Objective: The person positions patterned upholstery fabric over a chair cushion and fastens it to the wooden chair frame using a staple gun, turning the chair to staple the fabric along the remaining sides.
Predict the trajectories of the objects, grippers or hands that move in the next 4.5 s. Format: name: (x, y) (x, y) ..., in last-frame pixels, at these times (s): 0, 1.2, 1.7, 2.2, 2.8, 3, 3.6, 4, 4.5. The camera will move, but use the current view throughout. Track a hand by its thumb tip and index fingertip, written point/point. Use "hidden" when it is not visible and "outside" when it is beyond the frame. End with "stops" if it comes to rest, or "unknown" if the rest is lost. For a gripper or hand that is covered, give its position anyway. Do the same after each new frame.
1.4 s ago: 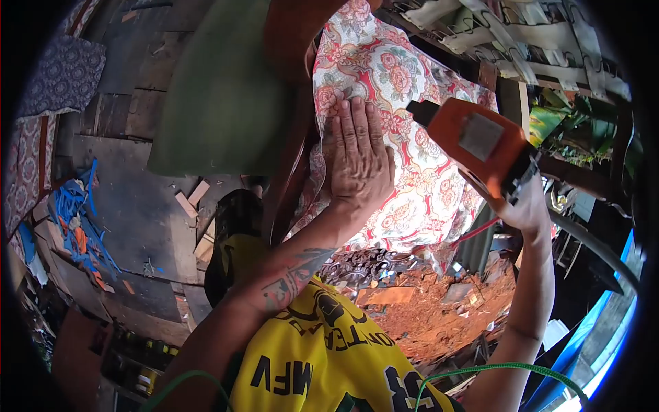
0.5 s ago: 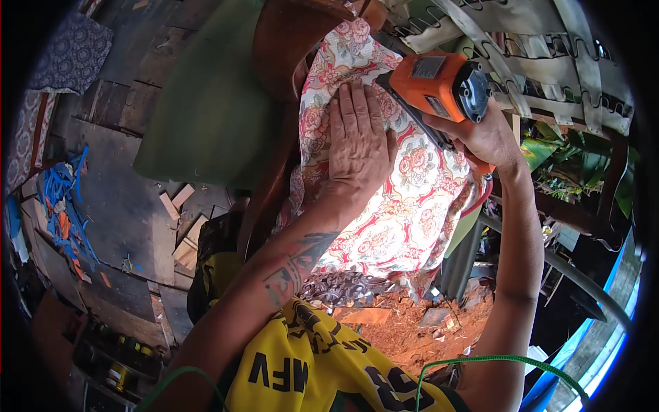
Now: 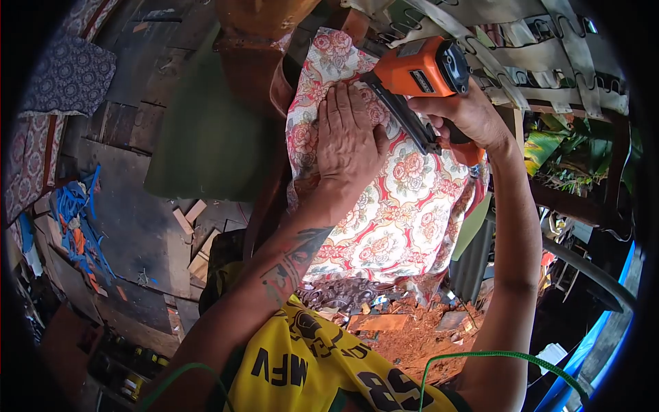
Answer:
orange pneumatic staple gun: (418, 82) (384, 80) (381, 82) (367, 93) stops
left hand: (379, 126)/(352, 85) (360, 131)/(333, 98) (367, 158)/(349, 121) (367, 151)/(336, 117) (364, 151)/(331, 117) unknown
right hand: (411, 105)/(416, 96) (380, 102)/(386, 97) (383, 109)/(389, 103) (369, 122)/(376, 115) (369, 122)/(371, 103) (369, 124)/(368, 98) (364, 121)/(365, 100) stops

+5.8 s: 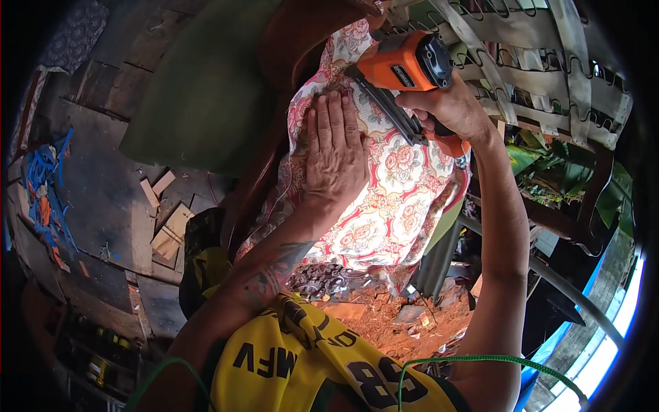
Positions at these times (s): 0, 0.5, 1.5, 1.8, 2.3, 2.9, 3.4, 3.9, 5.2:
orange pneumatic staple gun: (402, 74) (387, 103) (374, 99) (371, 98) (367, 99) (377, 107) (365, 110) stops
left hand: (368, 138)/(343, 98) (359, 170)/(352, 130) (364, 168)/(346, 127) (369, 162)/(342, 124) unknown
right hand: (398, 101)/(403, 94) (382, 136)/(381, 101) (370, 127)/(371, 101) (368, 127)/(370, 106) (361, 125)/(365, 102) (367, 137)/(366, 103) (361, 140)/(365, 112) (361, 145)/(364, 116) (356, 143)/(359, 121)

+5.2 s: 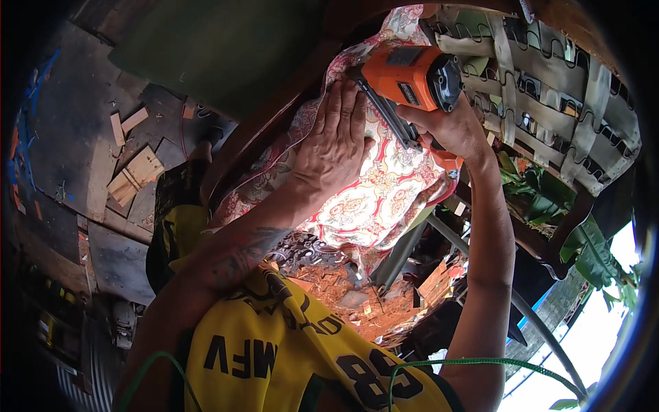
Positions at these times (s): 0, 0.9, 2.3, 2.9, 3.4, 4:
orange pneumatic staple gun: (407, 84) (412, 100) (387, 96) (457, 171) (427, 245) (382, 281)
left hand: (372, 140)/(358, 95) (360, 152)/(353, 106) (356, 149)/(348, 109) (337, 177)/(357, 144) (415, 77)/(438, 61) (317, 186)/(333, 134)
right hand: (395, 111)/(398, 91) (397, 126)/(401, 100) (376, 121)/(384, 97) (434, 193)/(447, 165) (406, 255)/(414, 248) (364, 302)/(379, 288)

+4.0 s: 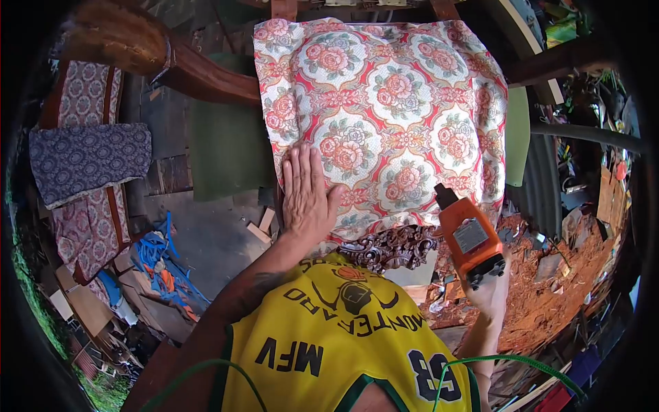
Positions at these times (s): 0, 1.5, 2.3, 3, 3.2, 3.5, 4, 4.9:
orange pneumatic staple gun: (470, 237) (427, 84) (334, 18) (301, 32) (299, 35) (298, 36) (295, 39) (312, 11)
left hand: (341, 188)/(311, 149) (362, 80)/(315, 52) (346, 82)/(314, 57) (338, 82)/(301, 69) (338, 82)/(301, 69) (336, 82)/(299, 68) (334, 83)/(297, 70) (350, 92)/(335, 65)
right hand: (456, 270)/(470, 246) (419, 116)/(416, 74) (337, 38)/(342, 32) (305, 52)/(311, 43) (303, 52)/(310, 44) (302, 53)/(307, 44) (296, 55)/(304, 47) (317, 28)/(325, 24)

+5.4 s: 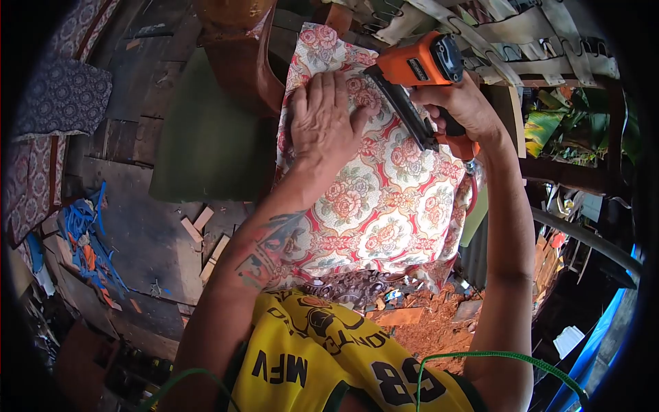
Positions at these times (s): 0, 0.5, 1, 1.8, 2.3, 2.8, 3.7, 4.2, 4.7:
orange pneumatic staple gun: (418, 74) (395, 68) (380, 60) (360, 55) (359, 55) (451, 85) (461, 237) (445, 295) (433, 304)
red and white floral upholstery fabric: (373, 173) (372, 177) (373, 174) (373, 167) (373, 168) (378, 172) (389, 165) (385, 186) (378, 195)
left hand: (366, 109)/(340, 72) (315, 61)/(303, 50) (312, 50)/(304, 36) (299, 47)/(302, 36) (307, 42)/(300, 35) (311, 35)/(307, 20) (387, 158)/(384, 111) (294, 176)/(268, 148) (296, 151)/(280, 146)
right hand: (415, 94)/(414, 91) (397, 88)/(389, 85) (384, 81)/(377, 77) (365, 74)/(362, 69) (366, 73)/(362, 69) (441, 103)/(441, 108) (440, 252)/(448, 240) (423, 305)/(436, 295) (412, 317)/(429, 307)

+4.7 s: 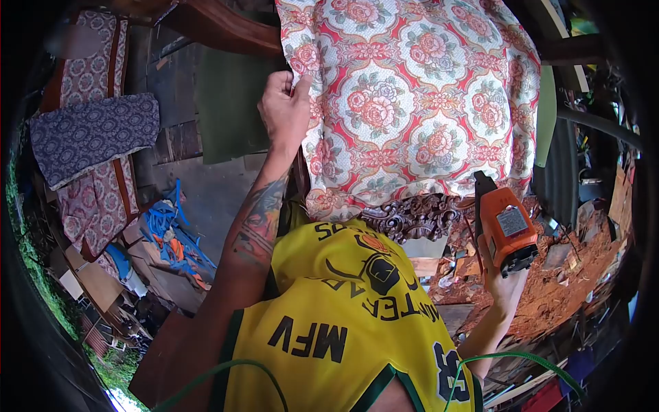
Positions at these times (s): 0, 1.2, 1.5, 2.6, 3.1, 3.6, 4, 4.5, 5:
orange pneumatic staple gun: (505, 227) (371, 79) (362, 85) (338, 84) (331, 84) (340, 84) (339, 86) (412, 94) (449, 223)
red and white floral upholstery fabric: (410, 98) (376, 110) (374, 110) (362, 116) (361, 123) (360, 126) (365, 123) (376, 116) (401, 101)
left hand: (309, 76)/(295, 78) (311, 100)/(288, 87) (313, 101)/(290, 87) (308, 104)/(291, 87) (308, 101)/(294, 86) (306, 100)/(293, 86) (308, 101)/(295, 87) (311, 108)/(284, 93) (314, 93)/(288, 86)
right hand: (480, 244)/(500, 231) (383, 114)/(374, 84) (378, 123)/(370, 92) (351, 118)/(341, 86) (341, 113)/(336, 86) (353, 113)/(345, 90) (350, 116)/(342, 91) (408, 133)/(401, 98) (440, 256)/(462, 227)

